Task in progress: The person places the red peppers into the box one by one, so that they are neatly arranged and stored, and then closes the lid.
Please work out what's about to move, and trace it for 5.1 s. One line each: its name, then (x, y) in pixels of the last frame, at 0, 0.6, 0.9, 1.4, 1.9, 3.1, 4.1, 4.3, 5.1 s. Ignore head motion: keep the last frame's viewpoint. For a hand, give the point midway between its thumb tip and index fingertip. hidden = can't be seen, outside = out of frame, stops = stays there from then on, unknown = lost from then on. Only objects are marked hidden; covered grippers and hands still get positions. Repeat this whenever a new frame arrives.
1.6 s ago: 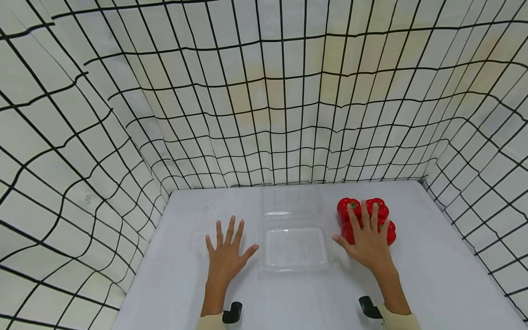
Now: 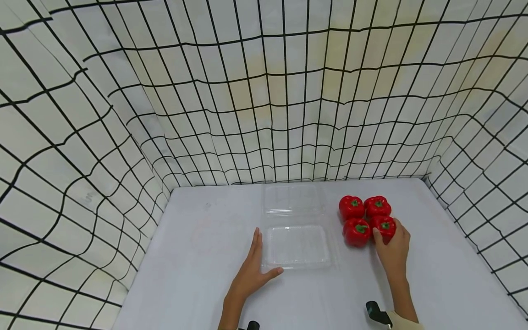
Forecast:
red bell pepper: (384, 228) (385, 229) (385, 229) (388, 231) (389, 231) (335, 219) (295, 227) (290, 229) (281, 230)
right hand: (373, 224) (374, 225) (374, 225) (376, 228) (377, 229) (326, 220) (284, 226) (279, 226) (271, 227)

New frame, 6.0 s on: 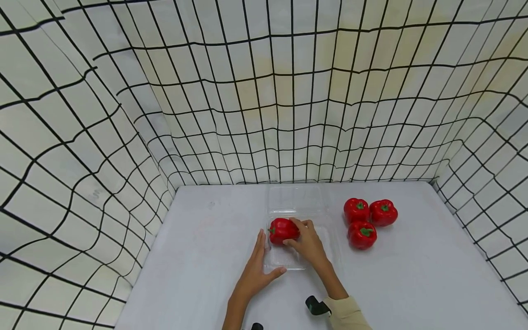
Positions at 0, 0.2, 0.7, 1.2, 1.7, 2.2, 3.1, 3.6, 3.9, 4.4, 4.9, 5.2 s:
red bell pepper: (362, 235) (362, 235) (362, 235) (362, 235) (362, 235) (362, 235) (363, 234) (368, 236) (369, 233) (358, 225) (340, 221) (332, 221)
right hand: (277, 229) (278, 230) (279, 231) (289, 227) (325, 215) (352, 222) (351, 233) (355, 233) (355, 230) (346, 225) (329, 221) (322, 222)

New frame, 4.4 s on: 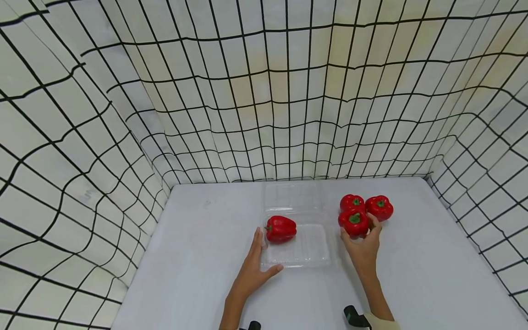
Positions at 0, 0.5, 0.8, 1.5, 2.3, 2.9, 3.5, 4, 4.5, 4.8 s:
red bell pepper: (354, 222) (337, 218) (328, 218) (316, 222) (313, 227) stops
right hand: (342, 222) (325, 218) (318, 220) (305, 223) (301, 226) (302, 226) (308, 218) (354, 202) (372, 204) (371, 206)

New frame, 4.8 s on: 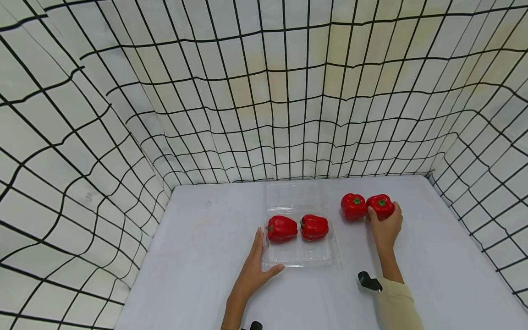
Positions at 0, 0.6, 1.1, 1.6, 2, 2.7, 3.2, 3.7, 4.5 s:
red bell pepper: (380, 206) (392, 206) (393, 211) (385, 210) (367, 207) (323, 220) (298, 235) (287, 245) (285, 248)
right hand: (372, 205) (382, 204) (383, 205) (375, 203) (357, 204) (315, 218) (286, 235) (274, 244) (275, 245)

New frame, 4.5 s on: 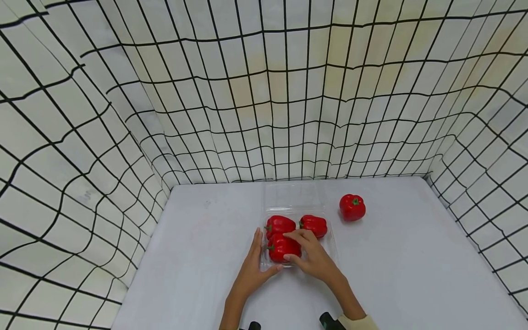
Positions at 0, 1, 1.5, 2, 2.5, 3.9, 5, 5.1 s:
right hand: (274, 245) (273, 247) (274, 248) (275, 248) (280, 243) (345, 205) stops

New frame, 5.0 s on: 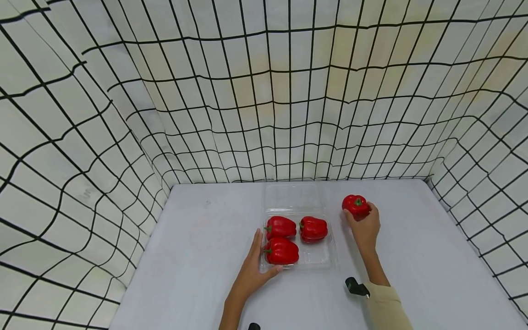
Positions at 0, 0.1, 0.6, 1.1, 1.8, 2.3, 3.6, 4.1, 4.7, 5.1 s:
red bell pepper: (356, 206) (357, 206) (355, 209) (341, 218) (322, 242) (319, 248) stops
right hand: (345, 206) (347, 206) (345, 207) (335, 218) (309, 239) (304, 245) (303, 247) (313, 231) (326, 202) (317, 201)

